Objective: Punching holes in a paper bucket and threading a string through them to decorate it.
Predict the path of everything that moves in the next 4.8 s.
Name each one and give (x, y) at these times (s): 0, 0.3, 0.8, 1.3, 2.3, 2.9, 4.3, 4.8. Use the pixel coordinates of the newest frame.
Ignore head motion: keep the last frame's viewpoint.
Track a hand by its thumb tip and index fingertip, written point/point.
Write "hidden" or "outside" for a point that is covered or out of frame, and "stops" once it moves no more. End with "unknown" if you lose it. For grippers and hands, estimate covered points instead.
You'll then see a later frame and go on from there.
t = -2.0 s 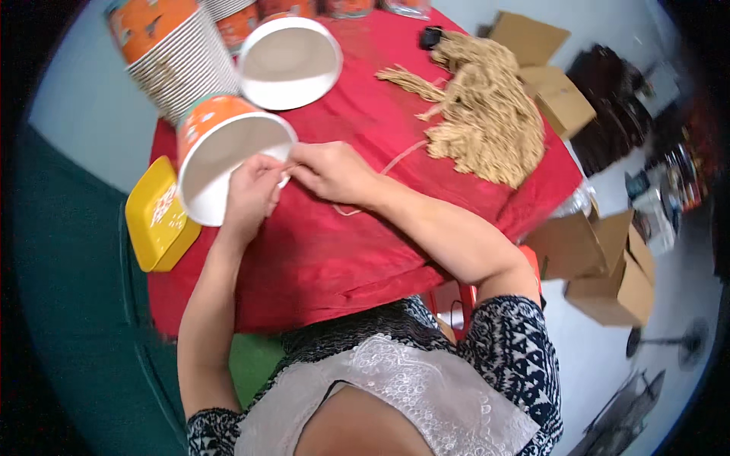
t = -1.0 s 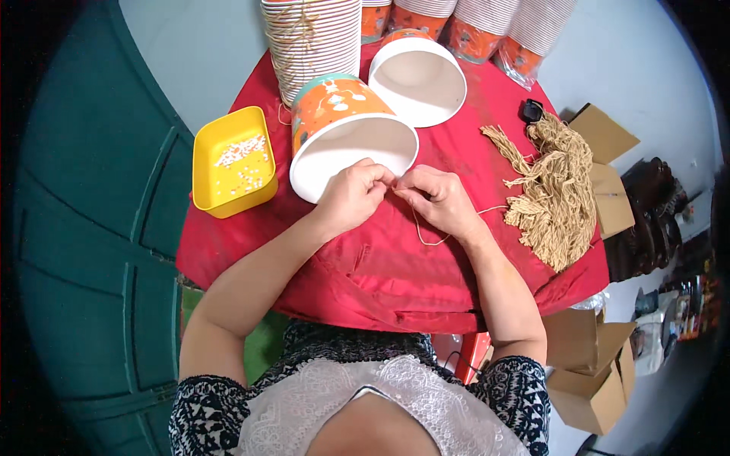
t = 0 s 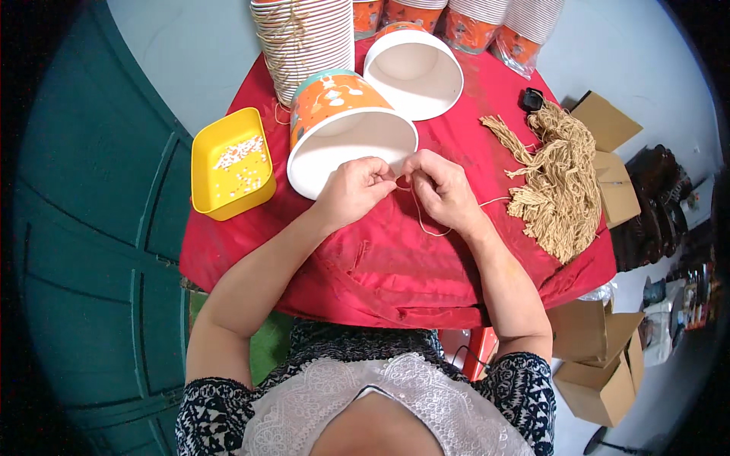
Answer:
piece of tan string: (425, 231) (428, 232) (476, 207) (428, 231) (474, 210) (474, 208) (467, 214) (467, 211)
left hand: (388, 182)/(388, 181) (385, 176)/(383, 182) (380, 171)/(380, 180) (377, 170)/(378, 179) (379, 170)/(380, 179) (378, 169)/(378, 178) (381, 175)/(379, 178) (383, 182)/(381, 182)
right hand: (418, 174)/(410, 169) (412, 187)/(408, 177) (403, 190)/(403, 185) (410, 178)/(419, 177) (399, 186)/(407, 185) (410, 188)/(409, 187) (394, 179)/(399, 177) (396, 178)/(405, 174)

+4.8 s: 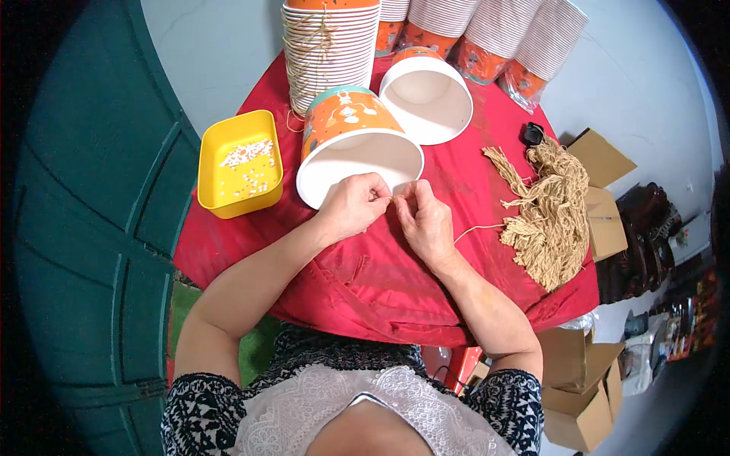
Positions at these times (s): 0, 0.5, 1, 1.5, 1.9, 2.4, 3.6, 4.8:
orange patterned paper bucket: (356, 147) (356, 148) (357, 147) (355, 146) (356, 146) (357, 146) (351, 145) (371, 146)
piece of tan string: (462, 236) (462, 235) (462, 235) (460, 236) (460, 237) (463, 235) (468, 228) (427, 248)
right hand: (398, 199)/(407, 196) (398, 197)/(410, 196) (399, 196)/(405, 194) (396, 201)/(396, 195) (394, 201)/(395, 198) (397, 199)/(393, 200) (404, 206)/(402, 206) (411, 186)/(406, 192)

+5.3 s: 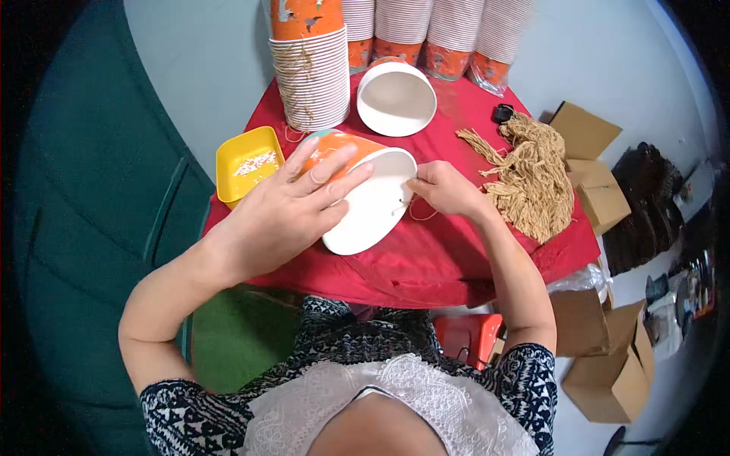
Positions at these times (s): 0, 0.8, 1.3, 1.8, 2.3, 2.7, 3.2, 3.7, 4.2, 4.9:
orange patterned paper bucket: (360, 192) (341, 175) (324, 184) (326, 188) (326, 188) (326, 188) (323, 192) (318, 189) (323, 189) (324, 188)
piece of tan string: (420, 219) (418, 215) (386, 237) (402, 202) (382, 208) (375, 212) (377, 201) (375, 194) stops
left hand: (321, 220)/(327, 205) (359, 225)/(341, 221) (367, 219)/(359, 212) (368, 257)/(376, 234) (351, 275)/(351, 275) (342, 277)/(338, 275) (310, 237)/(306, 234) (294, 232)/(290, 228) (300, 205)/(306, 195) (341, 223)/(346, 223)
right hand: (409, 183)/(411, 187) (452, 274)/(439, 277) (431, 290)/(408, 299) (454, 228)/(434, 239) (415, 255)/(421, 222) (362, 282)/(364, 269) (364, 253)/(375, 262) (359, 243)/(369, 252) (357, 237)/(366, 242) (356, 230)/(361, 233)

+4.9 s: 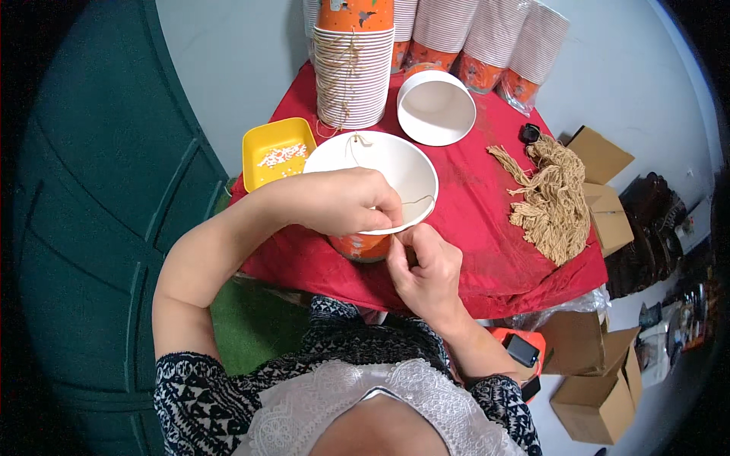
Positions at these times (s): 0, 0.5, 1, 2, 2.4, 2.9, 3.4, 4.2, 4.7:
orange patterned paper bucket: (371, 192) (368, 195) (372, 196) (375, 191) (379, 127) (381, 161) (372, 162) stops
piece of tan string: (422, 199) (421, 199) (421, 197) (398, 211) (363, 121) (375, 172) (356, 185) (423, 188) (384, 194)
left hand: (382, 230)/(385, 230) (384, 226)/(378, 230) (383, 216)/(385, 225) (385, 212)/(376, 213) (390, 188)/(389, 181) (389, 209)/(389, 205) (395, 209)/(388, 210) (404, 205)/(400, 210) (404, 210)/(403, 209)
right hand: (395, 238)/(402, 242) (395, 247)/(408, 247) (391, 238)/(401, 245) (411, 225)/(420, 218) (412, 186)/(417, 187) (425, 201)/(429, 199) (419, 206)/(421, 200) (439, 194)/(437, 186) (420, 222)/(417, 213)

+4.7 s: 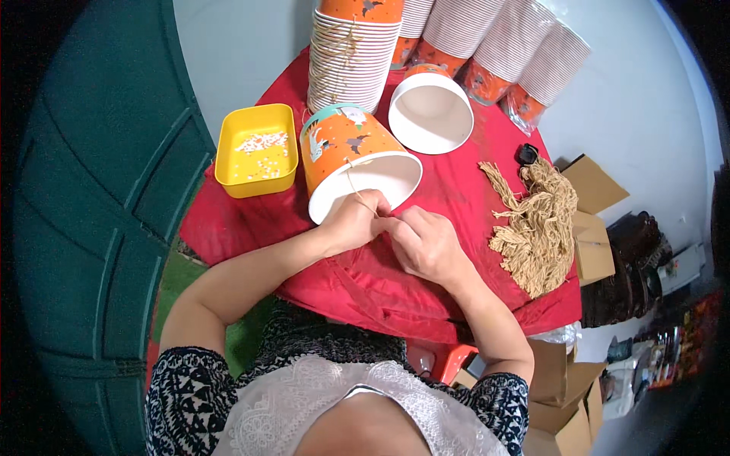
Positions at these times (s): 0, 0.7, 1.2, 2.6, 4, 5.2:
left hand: (382, 218)/(381, 216) (381, 200)/(379, 203) (380, 207)/(377, 207) (379, 204)/(375, 200) (378, 207)/(383, 199) (378, 202)/(372, 194)
right hand: (395, 237)/(392, 228) (408, 197)/(410, 192) (394, 205)/(393, 195) (396, 203)/(396, 199) (392, 198)/(391, 193) (392, 201)/(388, 193)

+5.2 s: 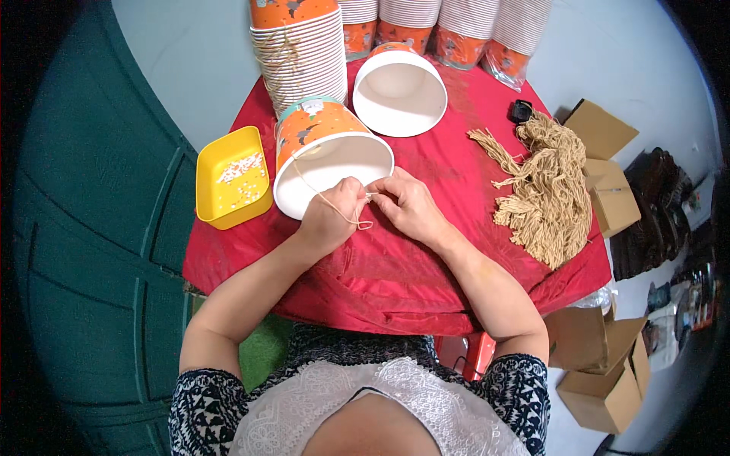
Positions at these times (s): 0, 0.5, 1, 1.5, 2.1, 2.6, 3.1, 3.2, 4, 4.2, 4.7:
piece of tan string: (335, 209) (331, 202) (330, 191) (330, 183) (338, 186) (341, 185) (354, 167) (351, 169) (351, 200) (348, 198) (346, 194)
right hand: (377, 195)/(373, 188) (379, 203)/(381, 199) (384, 211)/(377, 200) (385, 210)/(378, 202) (378, 203)/(381, 203) (379, 201)/(373, 173) (383, 185)/(385, 185) (393, 190)/(395, 198) (382, 197)/(385, 196) (375, 202)/(378, 195) (376, 201)/(375, 195)

